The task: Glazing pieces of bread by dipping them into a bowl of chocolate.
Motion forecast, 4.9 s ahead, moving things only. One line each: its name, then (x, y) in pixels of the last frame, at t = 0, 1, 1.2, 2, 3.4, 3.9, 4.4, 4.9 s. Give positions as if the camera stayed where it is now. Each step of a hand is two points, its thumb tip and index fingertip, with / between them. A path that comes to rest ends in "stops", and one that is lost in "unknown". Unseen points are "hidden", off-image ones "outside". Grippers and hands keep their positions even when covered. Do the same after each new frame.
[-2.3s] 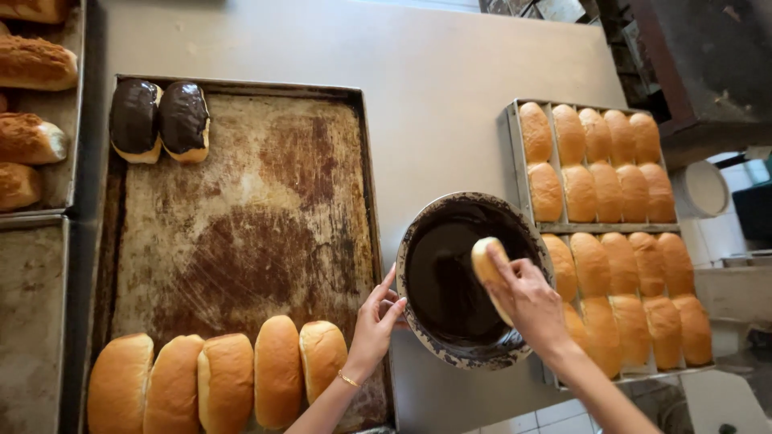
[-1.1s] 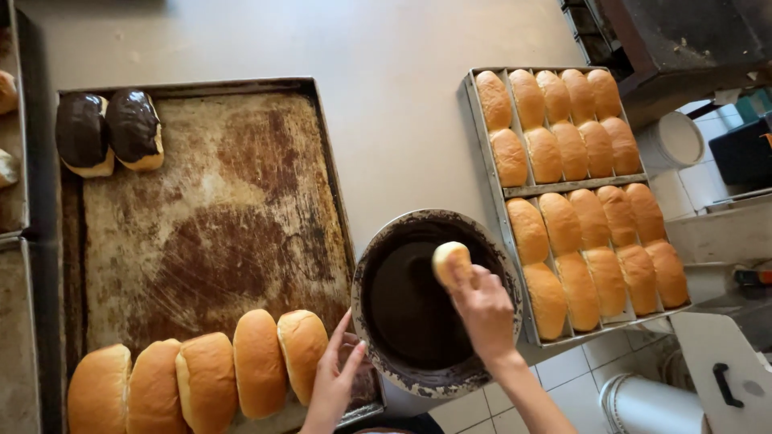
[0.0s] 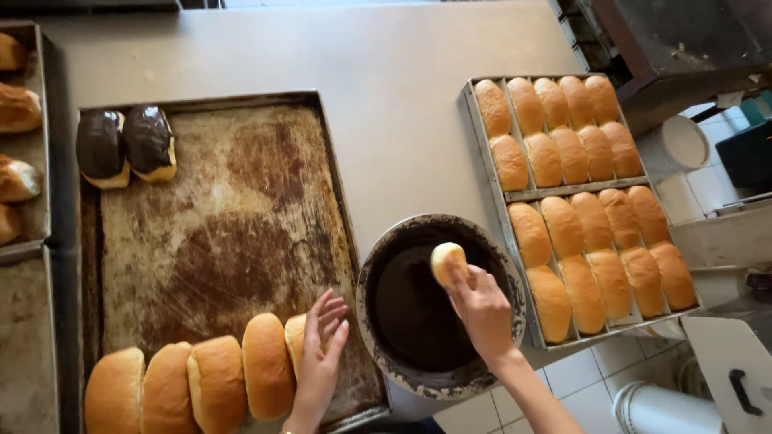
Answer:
oblong bread roll: (452, 270) (348, 355) (229, 332) (171, 181) (105, 130) stops
oblong bread roll: (298, 342) (298, 342) (298, 342) (298, 342) (298, 342) (306, 325) (309, 322) (406, 321)
left hand: (346, 328)/(332, 294) (313, 317)/(346, 288) (211, 301)/(245, 272) (179, 199)/(195, 186) (197, 223)/(191, 200) (284, 296)/(286, 270) (278, 323)/(306, 281) (326, 330)/(331, 289)
right hand: (444, 291)/(444, 272) (391, 334)/(370, 322) (353, 282)/(309, 282) (236, 219)/(246, 197) (244, 200)/(254, 181) (307, 348)/(328, 284) (391, 325)/(390, 292) (435, 312)/(396, 300)

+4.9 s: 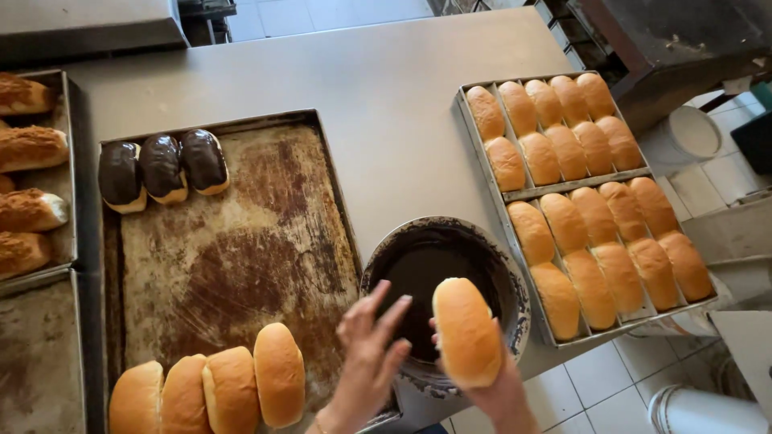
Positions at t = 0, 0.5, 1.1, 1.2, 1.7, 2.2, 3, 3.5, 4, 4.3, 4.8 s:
oblong bread roll: (467, 332) (455, 291) (438, 292) (432, 291) (443, 297) (504, 329) (444, 298) (447, 272) (445, 276) (411, 280) (440, 265)
left hand: (405, 336)/(406, 297) (362, 320)/(361, 294) (361, 316)/(362, 293) (361, 315)/(361, 292) (360, 315)/(361, 292) (357, 314)/(359, 290) (363, 313)/(366, 290) (360, 309)/(350, 279) (366, 315)/(356, 279) stops
right hand: (495, 323)/(454, 312) (448, 309)/(461, 266) (433, 305)/(450, 259) (430, 308)/(444, 260) (439, 304)/(446, 266) (498, 309)/(495, 330) (458, 307)/(451, 273) (447, 292)/(443, 262) (453, 296)/(443, 270) (438, 277)/(439, 262) (441, 287)/(435, 258)

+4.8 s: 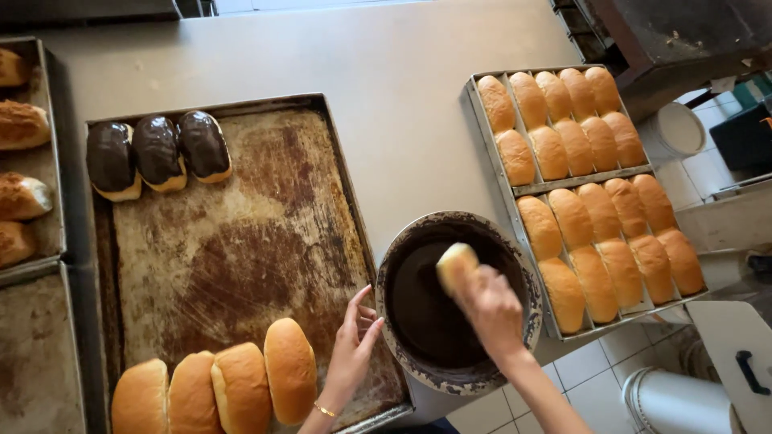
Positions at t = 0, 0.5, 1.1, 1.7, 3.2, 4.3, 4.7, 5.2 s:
oblong bread roll: (461, 272) (460, 287) (468, 312) (313, 357) (177, 141) (187, 140) stops
oblong bread roll: (291, 370) (291, 370) (291, 370) (291, 370) hidden (298, 397) (357, 399) (448, 315)
left hand: (381, 323)/(369, 286) (380, 321)/(368, 285) (373, 319)/(362, 285) (311, 303)/(335, 271) (217, 216)/(197, 209) (261, 383)/(258, 338) (354, 400)/(340, 333) (319, 325)/(313, 290)
right hand: (455, 290)/(452, 262) (460, 297)/(455, 274) (464, 307)/(466, 271) (386, 299)/(363, 283) (250, 186)/(263, 169) (301, 402)/(327, 349) (412, 375)/(389, 342) (465, 311)/(456, 286)

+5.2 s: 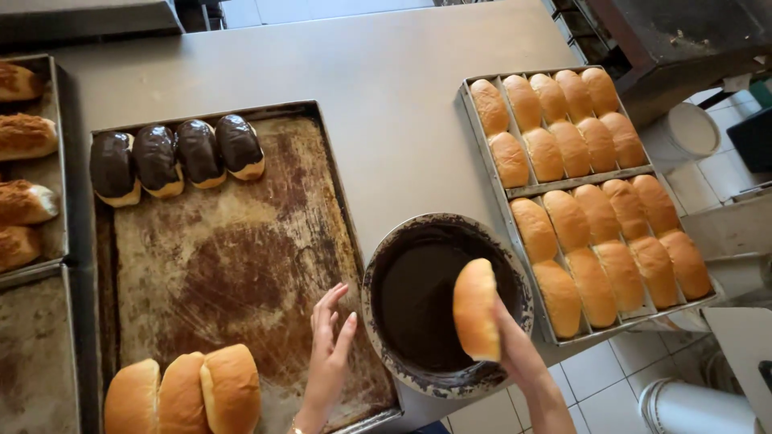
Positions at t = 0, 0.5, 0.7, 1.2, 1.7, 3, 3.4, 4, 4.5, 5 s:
oblong bread roll: (476, 310) (446, 300) (441, 293) (448, 287) (430, 285) (505, 324) (500, 318) (407, 296) (407, 287) (398, 279)
right hand: (491, 308)/(480, 285) (439, 307)/(450, 270) (439, 304)/(445, 267) (436, 301)/(450, 260) (434, 304)/(419, 269) (489, 302)/(478, 317) (495, 295)/(475, 314) (409, 283)/(413, 275) (443, 283)/(431, 262) (430, 273)/(431, 262)

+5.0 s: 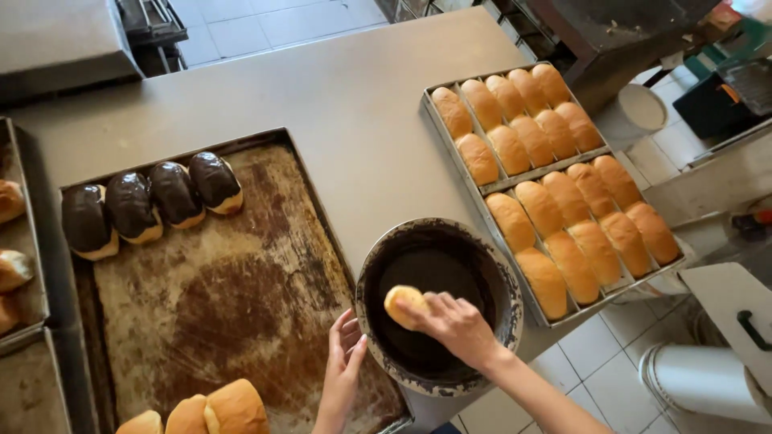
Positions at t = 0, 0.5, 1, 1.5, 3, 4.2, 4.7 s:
oblong bread roll: (409, 307) (411, 303) (444, 305) (467, 317) (286, 269) (251, 206) (223, 169)
oblong bread roll: (238, 410) (238, 410) (238, 410) (238, 410) hidden hidden (252, 431)
left hand: (364, 342)/(352, 313) (363, 341)/(351, 311) (361, 337)/(351, 308) (353, 338)/(346, 309) (274, 264)/(287, 250) (265, 281)/(262, 260) (282, 380)/(262, 360)
right hand: (440, 295)/(439, 284) (438, 295)/(426, 281) (461, 312)/(445, 290) (468, 306)/(463, 279) (320, 301)/(338, 276) (280, 242)/(307, 219) (298, 316)/(298, 291)

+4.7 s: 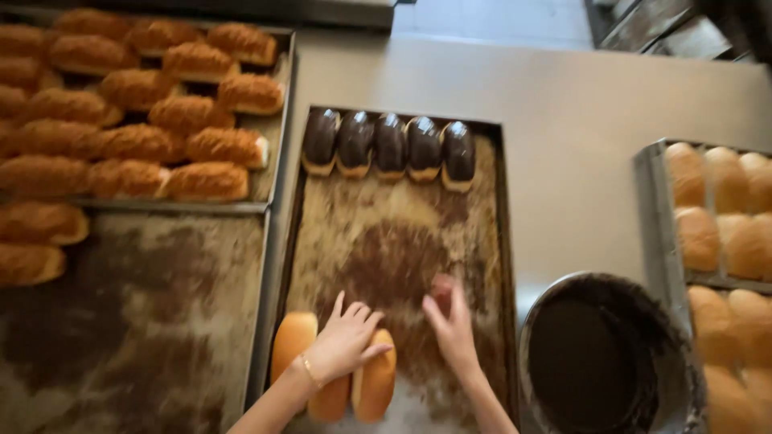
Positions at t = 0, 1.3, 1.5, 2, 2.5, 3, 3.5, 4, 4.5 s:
oblong bread roll: (374, 376) (577, 390) (564, 373) (551, 354) (540, 348) (538, 347) (606, 419) (612, 414) (578, 342)
left hand: (388, 346)/(376, 320) (439, 323)/(439, 290) (439, 324)/(440, 292) (445, 326)/(447, 297) (446, 328)/(448, 300) (443, 327)/(447, 299) (440, 328)/(445, 302) (443, 330)/(447, 305) (451, 337)/(457, 314)
right hand: (428, 302)/(436, 280) (604, 395)/(557, 375) (555, 375)/(586, 347) (532, 369)/(559, 328) (519, 361)/(552, 327) (521, 360)/(551, 328) (595, 397)/(588, 400) (617, 400)/(584, 404) (564, 363)/(573, 328)

